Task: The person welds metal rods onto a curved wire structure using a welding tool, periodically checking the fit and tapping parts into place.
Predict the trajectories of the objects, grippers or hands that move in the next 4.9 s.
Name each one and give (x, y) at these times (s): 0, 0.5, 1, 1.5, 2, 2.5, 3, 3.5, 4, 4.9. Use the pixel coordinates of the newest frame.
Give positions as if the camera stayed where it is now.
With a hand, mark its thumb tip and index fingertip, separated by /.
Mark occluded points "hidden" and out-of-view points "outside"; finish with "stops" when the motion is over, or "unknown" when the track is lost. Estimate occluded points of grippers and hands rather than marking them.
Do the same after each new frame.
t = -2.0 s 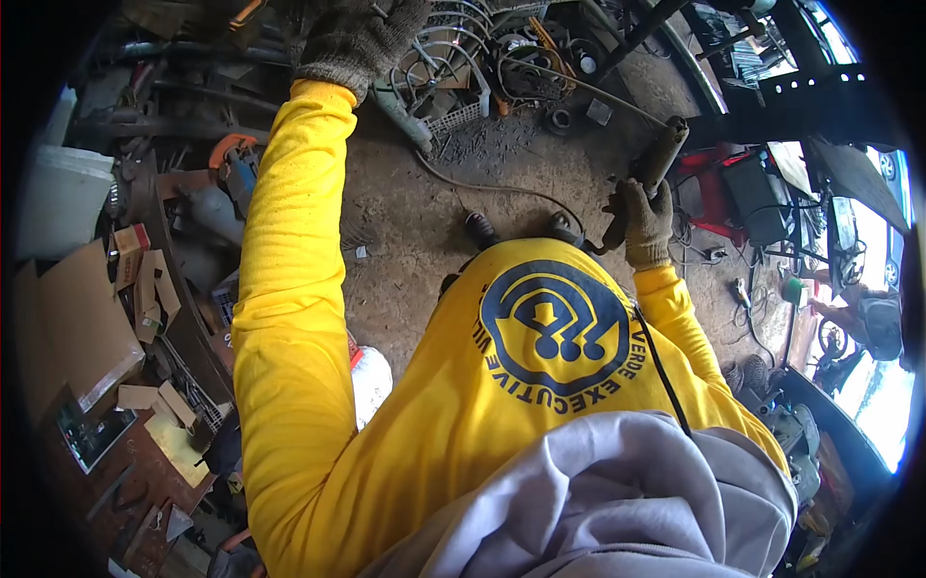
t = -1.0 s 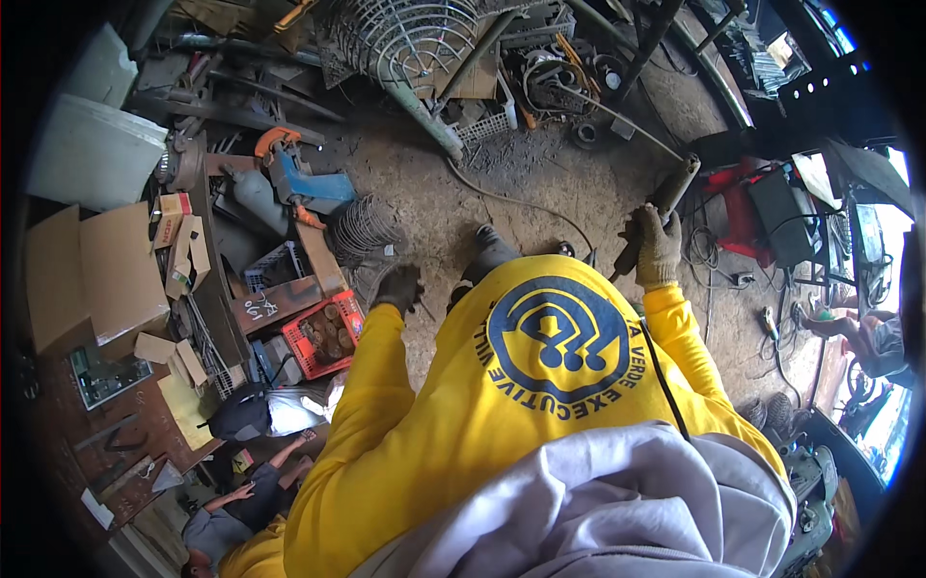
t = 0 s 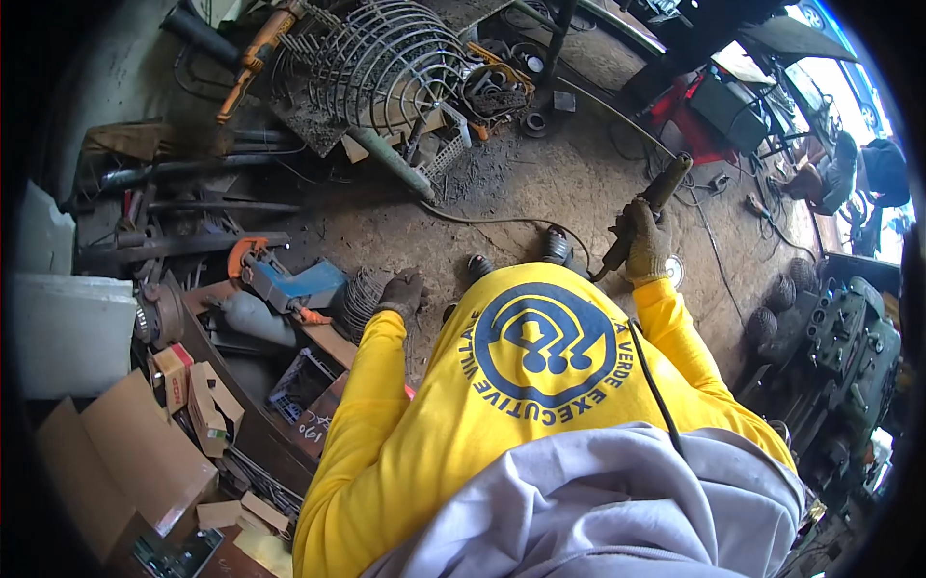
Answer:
welding electrode holder: (657, 192) (655, 196) (641, 184) (532, 137) (457, 163) (402, 172) (396, 171) (374, 207) (478, 197) (343, 369)
left hand: (419, 274)/(421, 273) (415, 272)/(417, 276) (432, 207)/(443, 201) (466, 188)/(475, 171) (468, 185)/(474, 168) (466, 185)/(471, 166) (447, 195)/(449, 173) (432, 226)/(424, 205) (504, 238)/(492, 203) (393, 351)/(375, 348)
right hand: (638, 201)/(638, 199) (638, 201)/(634, 203) (618, 188)/(620, 189) (526, 168)/(533, 152) (462, 209)/(477, 187) (518, 207)/(515, 192) (475, 234)/(461, 223) (525, 222)/(518, 216) (566, 191)/(550, 192) (642, 179)/(640, 173)

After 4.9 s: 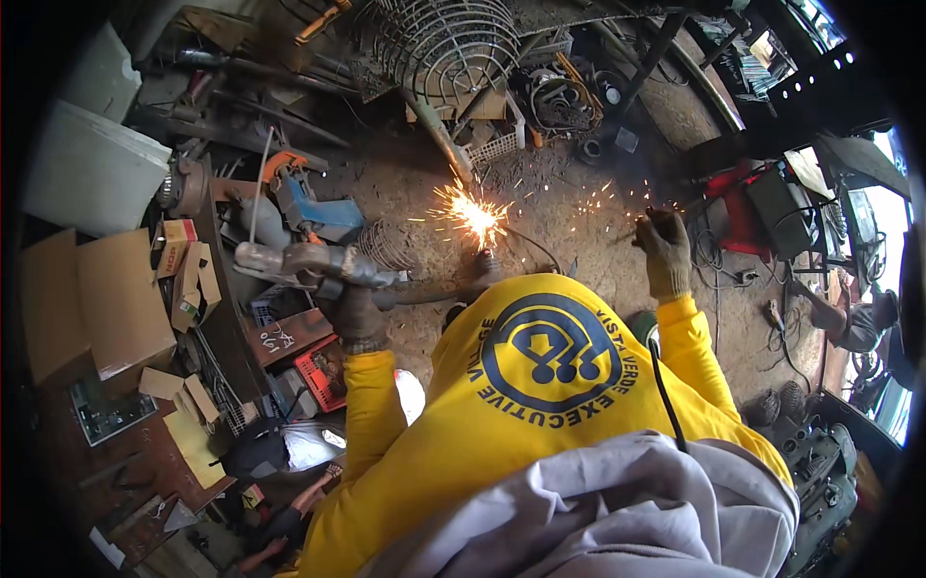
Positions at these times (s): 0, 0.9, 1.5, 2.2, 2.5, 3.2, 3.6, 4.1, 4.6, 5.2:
welding electrode holder: (311, 266) (276, 160) (304, 133) (305, 152) (302, 144) (318, 132) (309, 110) (290, 135) (265, 189) (271, 179)
short metal rod: (637, 231) (560, 73) (498, 69) hidden hidden hidden (406, 101) (418, 151) hidden hidden
left hand: (357, 269)/(345, 262) (267, 166)/(299, 150) (315, 138)/(335, 126) (311, 150)/(328, 147) (313, 146)/(332, 136) (338, 141)/(352, 129) (342, 110)/(356, 108) (300, 142)/(319, 125) (272, 187)/(295, 166) (276, 172)/(299, 155)
right hand: (647, 217)/(649, 212) (565, 72)/(555, 77) (533, 61)/(523, 62) (450, 24)/(467, 28) (441, 19)/(439, 14) (459, 15)/(466, 21) (369, 98)/(382, 104) (396, 157)/(392, 114) (589, 52)/(585, 55) (552, 155)/(549, 166)

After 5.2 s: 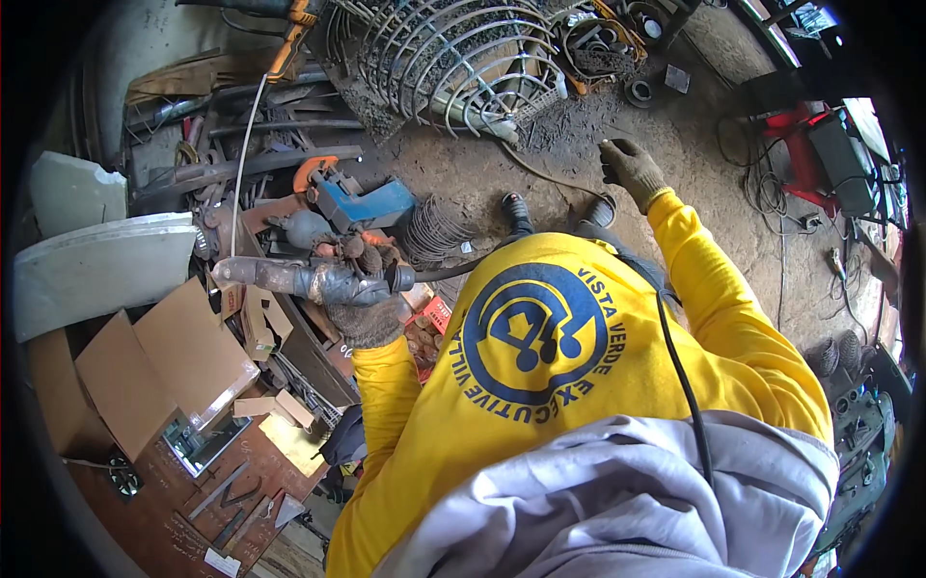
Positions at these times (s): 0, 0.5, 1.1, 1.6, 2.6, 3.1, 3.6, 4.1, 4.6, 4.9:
welding electrode holder: (301, 280) (287, 231) (313, 160) (404, 192) (649, 296) (612, 303) (555, 299) (580, 278) (602, 269) (607, 264)
short metal rod: hidden hidden (344, 246) (462, 279) (275, 130) (369, 34) (401, 82) (411, 94) (437, 80) (436, 77)
left hand: (303, 267)/(319, 245) (295, 224)/(314, 205) (337, 178)/(353, 162) (408, 262)/(428, 220) (287, 114)/(300, 82) (375, 21)/(404, 18) (396, 87)/(423, 74) (356, 95)/(399, 81) (397, 84)/(427, 62) (413, 80)/(431, 52)
right hand: (601, 140)/(598, 148) (476, 174)/(480, 156) (335, 294)/(369, 213) (387, 263)/(417, 210) (566, 285)/(606, 265) (529, 279)/(566, 274) (481, 272)/(514, 272) (498, 268)/(525, 265) (524, 261)/(544, 263) (524, 260)/(549, 259)

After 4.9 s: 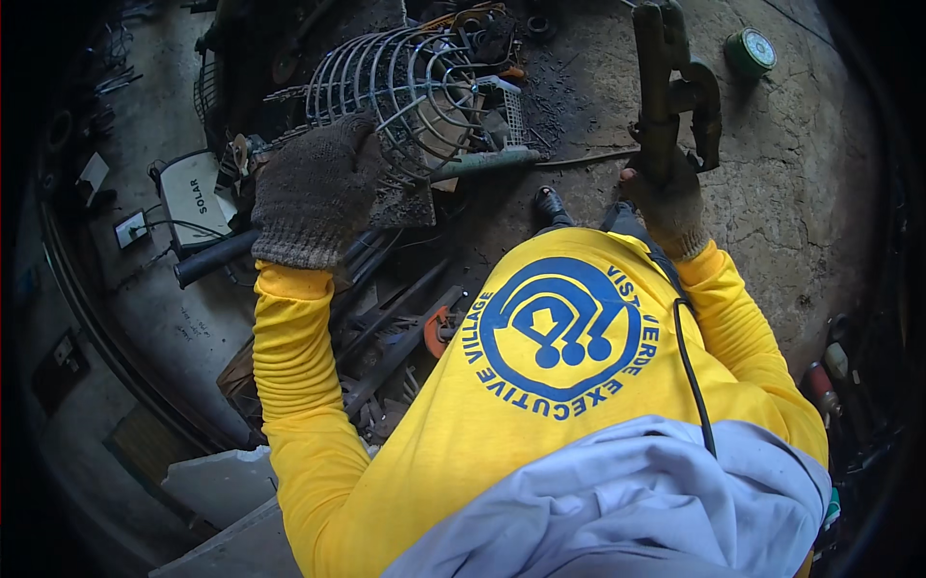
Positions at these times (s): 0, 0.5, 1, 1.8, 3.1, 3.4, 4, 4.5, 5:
welding electrode holder: (661, 94) (577, 76) (532, 92) (599, 115) (595, 110) (601, 107) (608, 110) (608, 109) (627, 114)
short metal rod: (385, 123) (386, 114) (395, 107) (473, 112) (485, 145) (480, 134) (477, 130) (471, 130) (370, 136)
left hand: (372, 139)/(363, 117) (372, 135)/(370, 109) (375, 123)/(372, 99) (437, 140)/(441, 108) (458, 181)/(461, 143) (440, 163)/(453, 130) (440, 149)/(448, 123) (442, 146)/(447, 121) (318, 203)/(320, 166)
right hand: (621, 172)/(633, 151) (529, 163)/(547, 136) (479, 155)/(508, 108) (525, 157)/(566, 123) (525, 166)/(561, 130) (530, 165)/(566, 123) (531, 163)/(567, 129) (529, 163)/(565, 129) (559, 154)/(591, 131)

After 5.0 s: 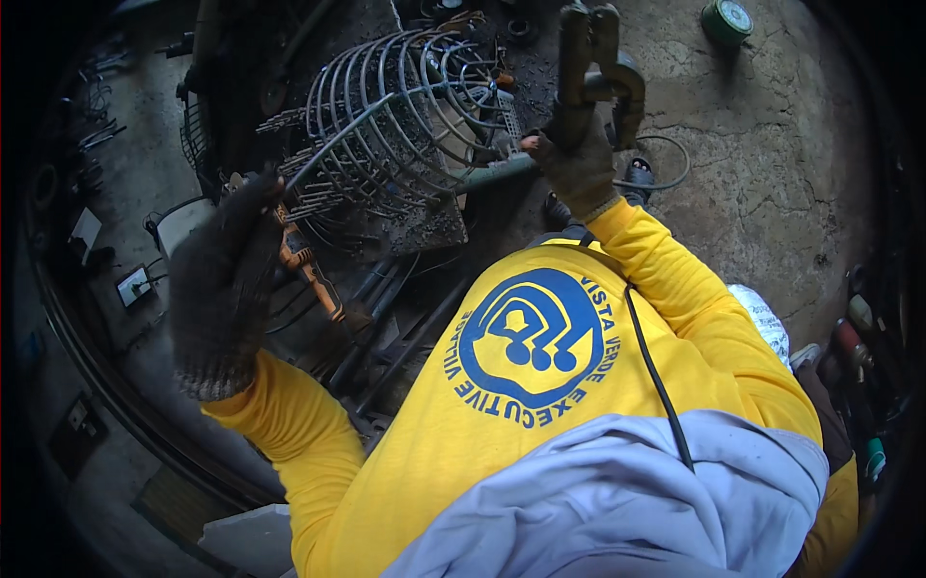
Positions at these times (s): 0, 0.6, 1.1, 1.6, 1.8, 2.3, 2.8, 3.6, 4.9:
welding electrode holder: (577, 82) (659, 32) hidden hidden hidden hidden hidden hidden hidden
short metal rod: (321, 152) (335, 208) (357, 188) (343, 208) (359, 250) (408, 276) (349, 255) (288, 155) (286, 168)
metal hammer: (299, 39) (299, 39) (299, 39) (299, 39) (299, 39) (299, 39) (294, 43) (535, 43) (511, 189)
left hand: (280, 220)/(281, 186) (351, 252)/(345, 242) (370, 232)/(360, 225) (370, 238)/(359, 237) (397, 273)/(391, 276) (455, 292)/(447, 303) (405, 272)/(397, 282) (319, 184)/(312, 185) (324, 188)/(341, 181)
right hand: (524, 142)/(555, 113) (623, 96)/(641, 77) unknown

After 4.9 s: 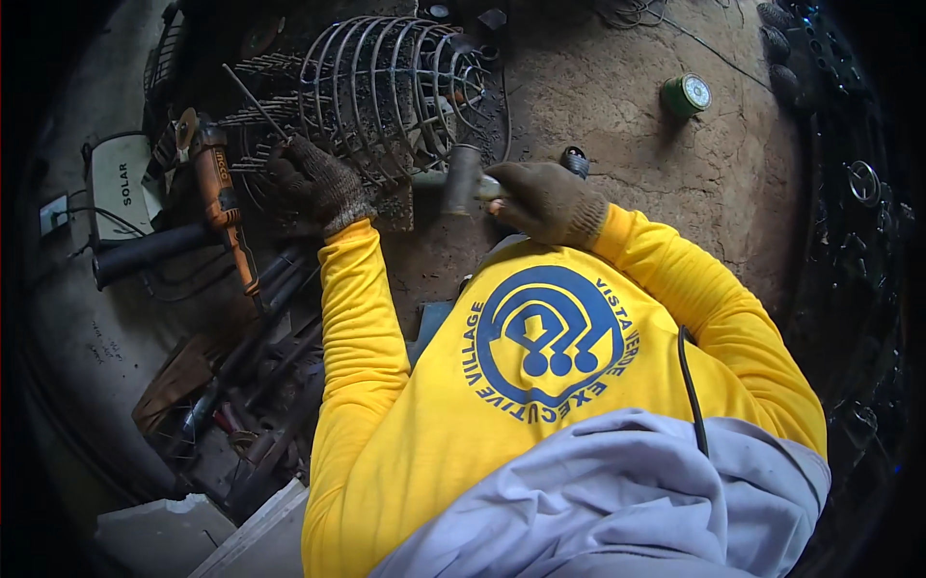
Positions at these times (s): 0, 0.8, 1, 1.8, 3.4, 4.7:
short metal rod: (258, 105) (254, 107) (256, 102) (257, 114) (267, 143) hidden
metal hammer: (482, 185) (454, 199) (465, 180) (518, 10) outside hidden
left hand: (290, 138)/(305, 138) (290, 142)/(289, 145) (290, 140)/(287, 145) (292, 150)/(290, 150) (296, 175)/(284, 176) (399, 121)/(389, 109)
right hand: (495, 207)/(491, 175) (471, 223)/(465, 192) (476, 210)/(473, 185) (501, 27)/(511, 16) unknown

